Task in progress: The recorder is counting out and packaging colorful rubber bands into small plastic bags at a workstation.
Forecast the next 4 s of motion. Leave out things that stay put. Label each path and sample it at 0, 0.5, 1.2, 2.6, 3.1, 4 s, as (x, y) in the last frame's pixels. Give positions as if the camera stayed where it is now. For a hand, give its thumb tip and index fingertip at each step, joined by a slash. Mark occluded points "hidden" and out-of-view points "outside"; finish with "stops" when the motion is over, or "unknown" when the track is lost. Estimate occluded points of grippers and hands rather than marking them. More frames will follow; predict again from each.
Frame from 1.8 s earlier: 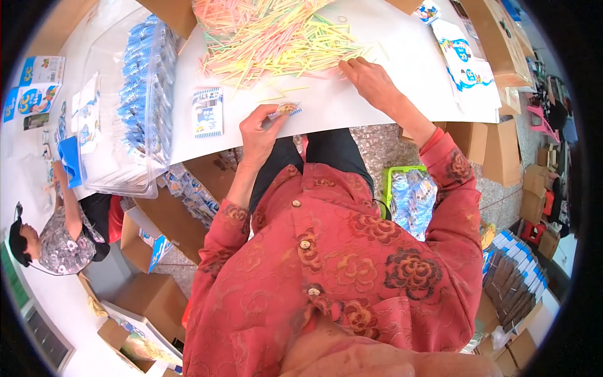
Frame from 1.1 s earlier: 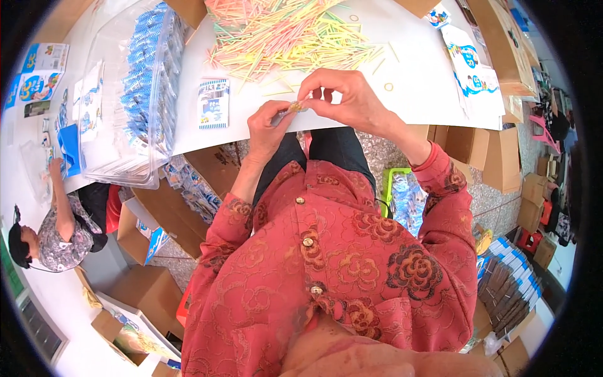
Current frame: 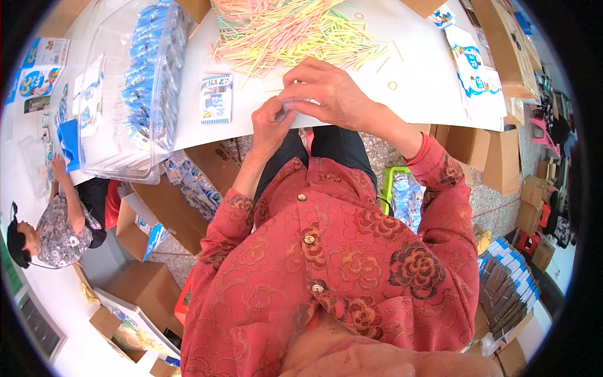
small blue-and-white plastic bag: (286, 108) (289, 98) (284, 99) (139, 134) (135, 144) (135, 144)
left hand: (295, 111)/(288, 105) (295, 105)/(292, 103) (275, 106)/(272, 97) (145, 142)/(135, 112) (133, 140)/(123, 112) (118, 117)/(113, 111)
right hand: (293, 98)/(288, 92) (309, 93)/(301, 68) (299, 101)/(293, 94) (310, 106)/(304, 103) stops

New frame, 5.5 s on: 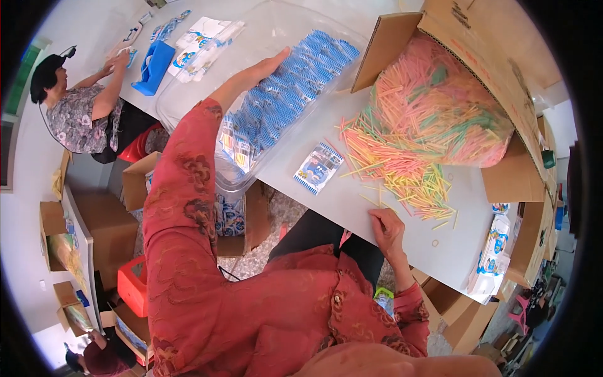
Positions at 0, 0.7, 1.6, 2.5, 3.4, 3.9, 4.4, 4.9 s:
small blue-and-white plastic bag: (318, 168) (318, 168) (318, 168) (319, 166) (330, 182) (340, 196) (345, 203) (351, 207)
left hand: (286, 50)/(287, 65) (305, 42)/(295, 30) (306, 169)/(301, 146) (308, 171)/(302, 148) (323, 180)/(319, 178) (327, 193)/(325, 192) (333, 198)/(325, 199) (341, 204)/(335, 204)
right hand: (374, 217)/(371, 213) (372, 217)/(369, 212) (320, 163)/(329, 141) (324, 157)/(329, 150) (341, 181)/(342, 169) (351, 209)/(349, 199) (435, 220)/(437, 204) (451, 219)/(453, 219)

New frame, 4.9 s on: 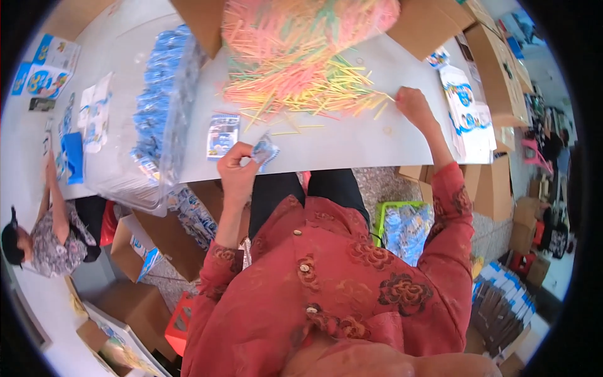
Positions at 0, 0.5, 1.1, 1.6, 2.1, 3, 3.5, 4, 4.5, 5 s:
small blue-and-white plastic bag: (264, 151) (266, 152) (268, 155) (273, 155) (278, 154) (297, 148) (299, 149) (297, 134) (285, 134) (250, 131)
bunch of yellow and pink sticks: hidden hidden hidden (331, 104) (352, 88) (326, 127) (308, 130) (296, 130) (281, 132) (247, 129)
left hand: (263, 154)/(257, 158) (266, 155)/(260, 158) (269, 158)/(261, 162) (273, 157)/(266, 160) (278, 156)/(273, 157) (292, 151)/(290, 150) (301, 147)/(297, 146) (299, 146)/(296, 140) (285, 145)/(284, 133) (255, 141)/(252, 138)
right hand: (397, 101)/(399, 101) (375, 109)/(373, 105) (348, 110)/(337, 99) (343, 113)/(336, 104) (346, 90)/(348, 90) (316, 138)/(314, 134) (302, 138)/(301, 129) (306, 124)/(296, 115) (316, 126)/(303, 110) (301, 190)/(298, 186)

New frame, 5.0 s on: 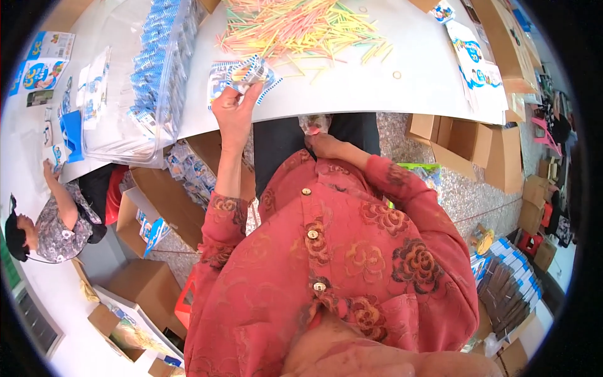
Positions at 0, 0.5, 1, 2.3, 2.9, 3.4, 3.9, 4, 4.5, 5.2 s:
small blue-and-white plastic bag: (253, 77) (252, 80) (255, 73) (272, 74) (281, 88) (291, 69) (285, 85) (286, 83) (281, 82) (283, 87)
bunch of yellow and pink sticks: (249, 74) hidden hidden hidden (271, 84) hidden hidden hidden hidden hidden
left hand: (257, 86)/(254, 84) (253, 87)/(250, 75) (257, 80)/(256, 67) (275, 77)/(275, 64) (284, 96)/(281, 85) (293, 80)/(291, 71) (288, 90)/(287, 81) stops
right hand: (309, 147)/(306, 143) (305, 151)/(304, 142) (306, 148)/(306, 142) (306, 144)/(306, 144) (300, 125)/(294, 120) (335, 116)/(323, 103) (309, 79)/(302, 70) (317, 73)/(310, 62) (327, 78)/(311, 63) (321, 72)/(311, 63)

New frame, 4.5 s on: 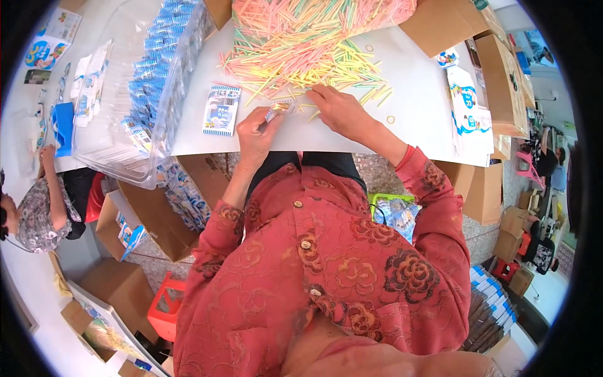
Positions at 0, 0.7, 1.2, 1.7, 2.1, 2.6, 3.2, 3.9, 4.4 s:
small bunch of yellow sticks: hidden (304, 87) (318, 93) (297, 106) (287, 112) (270, 111) hidden hidden hidden
left hand: (280, 118)/(278, 112) (282, 122)/(282, 114) (282, 123)/(283, 115) (284, 124)/(284, 116) (281, 124)/(280, 115) (265, 119)/(261, 112) (277, 123)/(276, 116) (278, 121)/(276, 116) (282, 123)/(278, 116)
right hand: (323, 112)/(310, 95) (318, 104)/(309, 95) (313, 100)/(305, 93) (302, 108)/(294, 101) (297, 101)/(285, 88) (293, 112)/(287, 95) (317, 107)/(307, 99) (314, 98)/(310, 93) (312, 91)/(308, 89)

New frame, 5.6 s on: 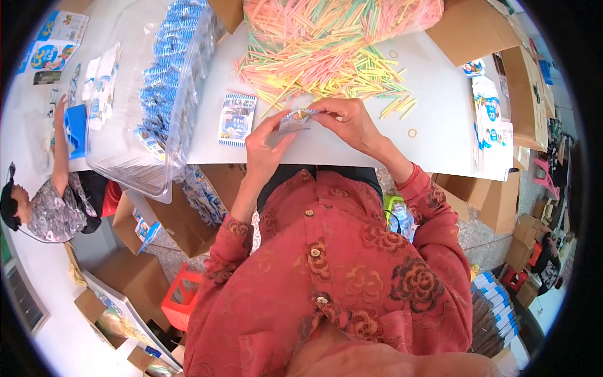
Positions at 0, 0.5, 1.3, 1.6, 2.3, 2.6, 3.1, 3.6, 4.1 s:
small blue-and-white plastic bag: (296, 121) (296, 134) (294, 139) (297, 139) (300, 138) (297, 136) (293, 137) (291, 136) (296, 133)
small bunch of yellow sticks: hidden hidden hidden (316, 96) (314, 111) (308, 118) (304, 132) (294, 131) hidden
left hand: (291, 130)/(288, 119) (294, 138)/(292, 128) stops
right hand: (316, 117)/(310, 110) (308, 138)/(297, 125) (323, 118)/(315, 112) (328, 106)/(317, 97) (311, 121)/(304, 112) (307, 123)/(302, 118) (313, 131)/(307, 129) (305, 129)/(299, 123) (307, 126)/(302, 112)

